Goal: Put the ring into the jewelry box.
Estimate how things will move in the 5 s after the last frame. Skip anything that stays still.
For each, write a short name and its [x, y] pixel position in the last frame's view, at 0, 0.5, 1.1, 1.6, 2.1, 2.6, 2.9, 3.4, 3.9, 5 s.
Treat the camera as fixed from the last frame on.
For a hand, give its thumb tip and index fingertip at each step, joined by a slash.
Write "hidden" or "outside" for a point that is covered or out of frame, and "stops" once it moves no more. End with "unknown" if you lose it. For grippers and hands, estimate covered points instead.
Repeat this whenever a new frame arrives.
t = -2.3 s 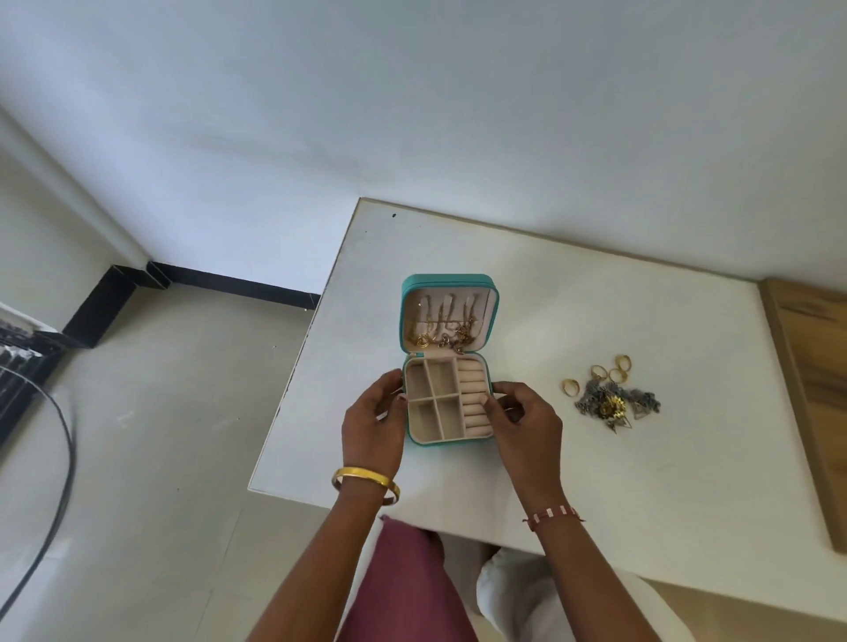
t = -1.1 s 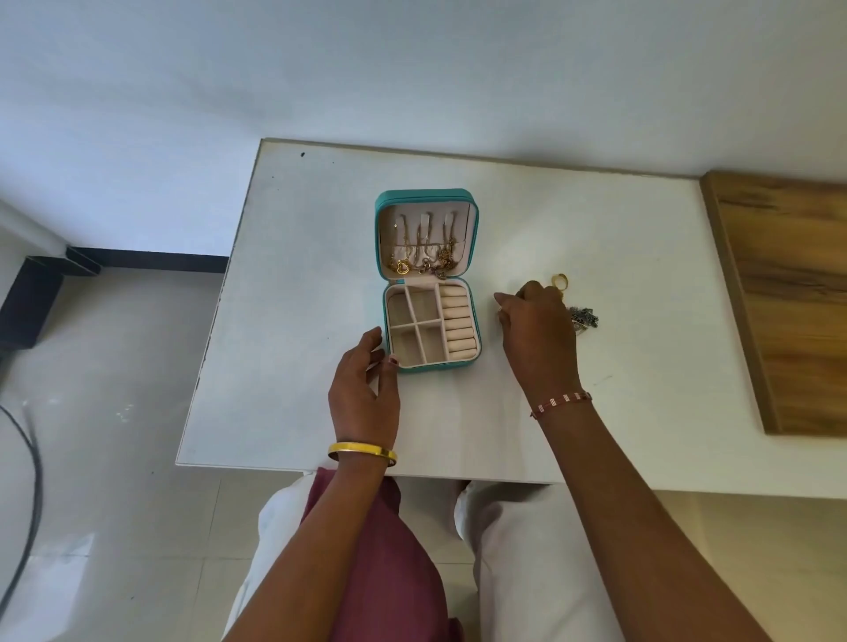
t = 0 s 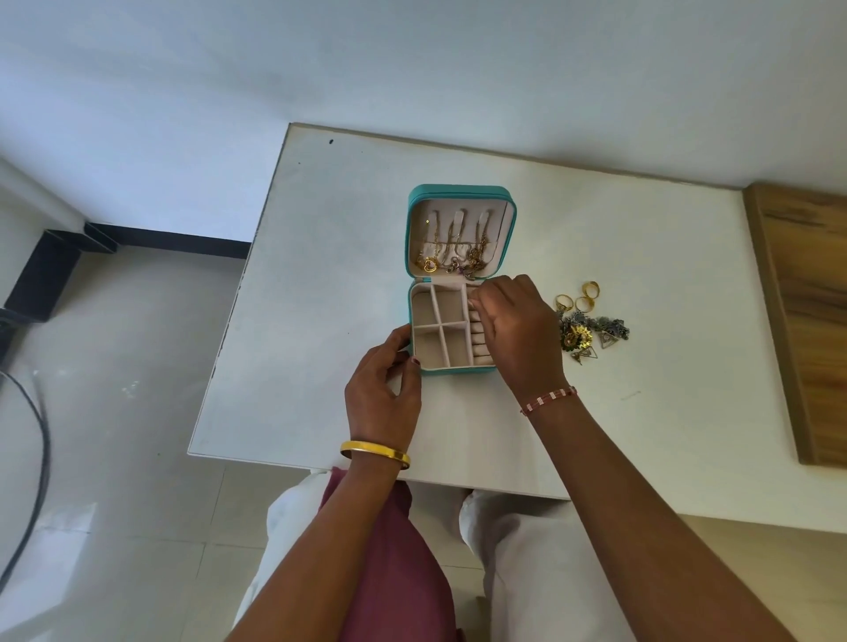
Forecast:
gold ring: [564, 302] [563, 301] [562, 301] [531, 298] [487, 321] stops
gold ring: [584, 303] [584, 303] [584, 303] [584, 303] [584, 303] [584, 303] [584, 303] [584, 303] [576, 302] [490, 315]
right hand: [482, 305]/[483, 299] [491, 314]/[489, 304] [564, 309]/[565, 294] [537, 298]/[530, 296] [488, 313]/[482, 317] [484, 318]/[492, 311] [506, 304]/[506, 302] [591, 307]/[589, 291] [586, 304]/[582, 300] [497, 327]/[490, 311]

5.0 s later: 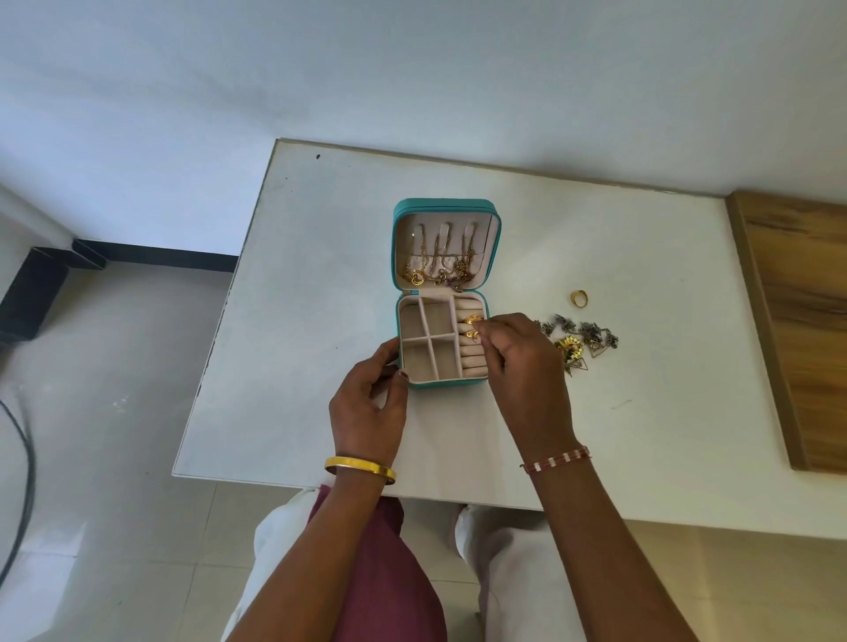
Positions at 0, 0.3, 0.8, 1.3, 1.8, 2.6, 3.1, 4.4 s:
gold ring: [478, 327] [468, 328] [466, 342] [471, 343] [473, 346] [488, 341] stops
gold ring: [578, 299] [578, 299] [578, 299] [578, 299] [578, 299] [572, 302] [473, 372] [439, 382]
left hand: [399, 372]/[395, 336] [399, 371]/[395, 337] [400, 372]/[394, 336] [400, 372]/[394, 336] [399, 371]/[395, 335] [403, 370]/[398, 339] [438, 387]/[449, 366] [427, 384]/[424, 359]
right hand: [485, 338]/[478, 322] [477, 343]/[471, 325] [470, 362]/[472, 345] [482, 347]/[476, 337] [491, 354]/[485, 345] [575, 301]/[576, 294] [457, 373]/[471, 358] [444, 388]/[445, 367]

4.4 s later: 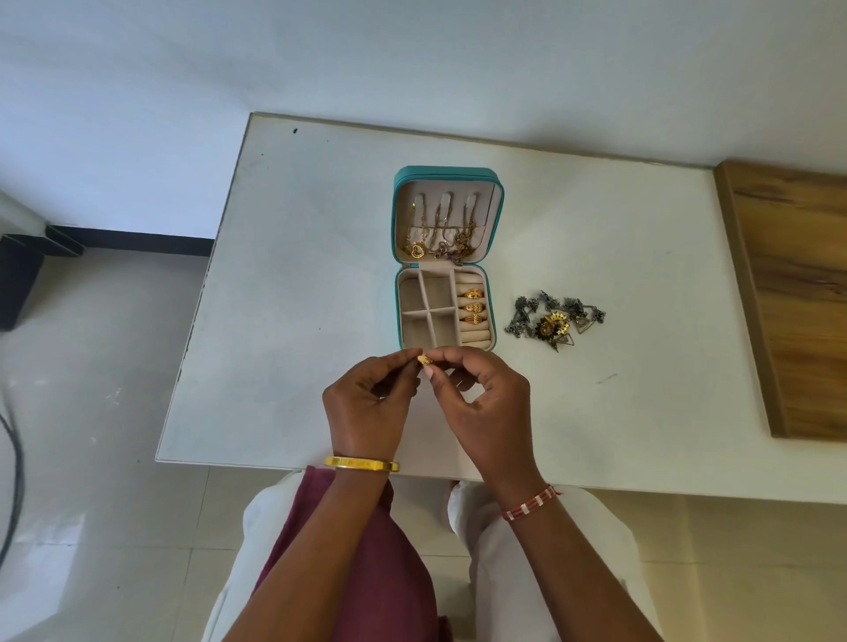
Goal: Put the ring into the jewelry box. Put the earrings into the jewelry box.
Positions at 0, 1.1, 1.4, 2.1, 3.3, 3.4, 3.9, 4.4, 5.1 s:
gold ring: [423, 360] [469, 327] [470, 328] [476, 331] stops
round gold earring: [552, 324] [552, 324] [552, 324] [552, 324] [494, 372] [483, 374] [461, 383] [461, 382] [455, 380]
left hand: [412, 363]/[408, 337] [394, 353]/[392, 333] [394, 353]/[391, 332] [461, 360]/[472, 344] [481, 377]/[490, 366] [471, 381]/[480, 369] [453, 389]/[459, 364] [452, 395]/[454, 362] [451, 389]/[451, 366]
right hand: [429, 366]/[430, 345] [491, 335]/[483, 320] [488, 344]/[481, 325] [570, 338]/[568, 321] [495, 373]/[503, 349] [483, 376]/[480, 352] [462, 386]/[470, 359] [471, 382]/[467, 358] [466, 383]/[465, 369]

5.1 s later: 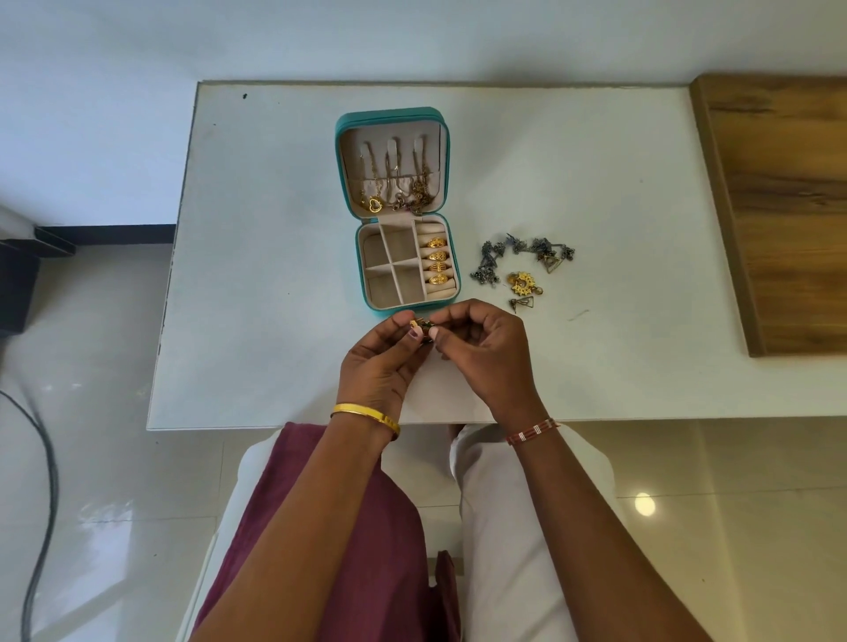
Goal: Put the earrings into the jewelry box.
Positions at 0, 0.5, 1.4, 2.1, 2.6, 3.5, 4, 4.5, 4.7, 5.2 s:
round gold earring: [422, 328] [443, 324] [444, 312] [377, 275] [381, 280] [385, 292] stops
round gold earring: [523, 283] [523, 283] [520, 274] [395, 274] [390, 281] [389, 289] stops
small triangular earring: [521, 303] [521, 303] [521, 303] [521, 303] [521, 303] [521, 303] [505, 310] [462, 315] [462, 317] [462, 329]
left hand: [419, 338]/[417, 315] [440, 324]/[444, 307] [446, 313]/[448, 291] [372, 274]/[366, 257] [366, 266]/[369, 250] [473, 328]/[492, 317] [458, 328]/[473, 318] [455, 314]/[462, 306] stops
right hand: [434, 331]/[431, 317] [508, 296]/[502, 286] [512, 272]/[519, 245] [401, 264]/[396, 245] [401, 266]/[392, 251] [542, 306]/[550, 289] [505, 308]/[511, 297] [474, 318]/[472, 308] [466, 320]/[470, 318] [546, 265]/[559, 246]

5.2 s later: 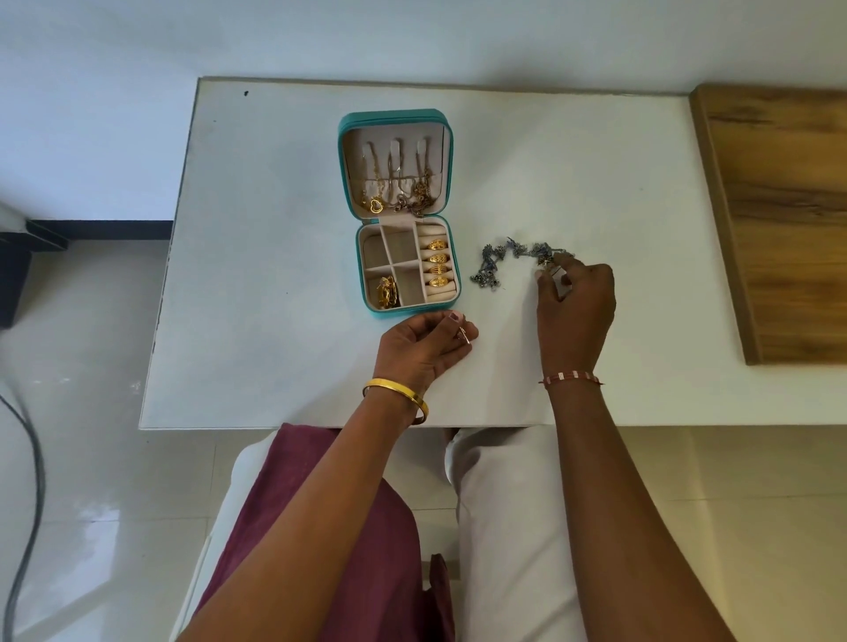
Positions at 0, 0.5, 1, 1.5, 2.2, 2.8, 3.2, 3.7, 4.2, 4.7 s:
small triangular earring: [462, 332] [458, 333] [457, 339] [398, 244] [402, 244] stops
small triangular earring: [552, 269] [534, 288] [507, 309] [417, 243] [412, 245] stops
dark silver dangling earring: [486, 274] [486, 274] [486, 274] hidden hidden [486, 281] [492, 311] [491, 318] [464, 313] [467, 310]
left hand: [456, 317]/[463, 315] [457, 323]/[467, 313] [451, 329]/[460, 316] [393, 238]/[390, 227] [396, 238]/[410, 229] [459, 325]/[478, 317] [444, 339]/[461, 333] [445, 339]/[463, 333] [453, 316]/[454, 286] [453, 304]/[468, 298]
right hand: [546, 269]/[559, 251] [540, 292]/[542, 289] [503, 312]/[498, 296] [422, 238]/[419, 221] [488, 235]/[476, 218] [493, 295]/[497, 290] [496, 330]/[491, 321] [500, 306]/[501, 287] [473, 312]/[472, 299] [530, 288]/[539, 263]

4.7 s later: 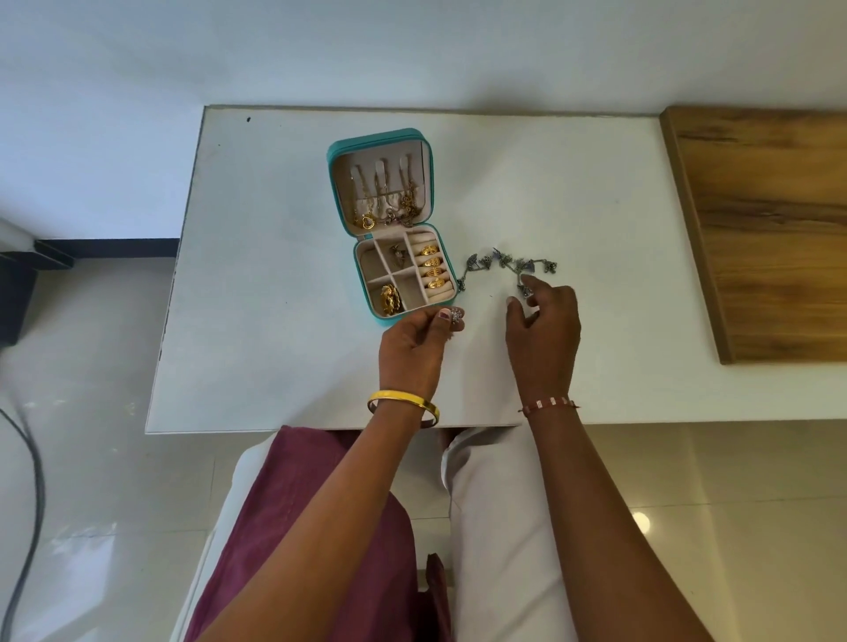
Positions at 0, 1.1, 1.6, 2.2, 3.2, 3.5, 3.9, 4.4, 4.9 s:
dark silver dangling earring: [454, 315] [433, 362] [432, 364] [432, 363] [432, 366] [431, 365] [431, 347] [364, 243] [360, 241]
dark silver dangling earring: [523, 278] [479, 340] [483, 343] [521, 300] [506, 332] [505, 327] [466, 334] [382, 242] [371, 240]
dark silver dangling earring: [503, 258] [474, 321] [477, 322] [507, 315] [464, 347] stops
left hand: [442, 310]/[456, 305] [426, 342]/[437, 333] [426, 342]/[436, 334] [420, 345]/[432, 335] [418, 345]/[433, 339] [420, 345]/[433, 336] [424, 327]/[432, 318] [356, 236]/[355, 226] [348, 234]/[351, 229]
right hand: [515, 295]/[523, 271] [486, 333]/[486, 319] [483, 325]/[486, 315] [546, 291]/[535, 284] [518, 307]/[507, 301] [513, 304]/[503, 294] [469, 311]/[463, 300] [392, 225]/[390, 219] [384, 220]/[383, 220]

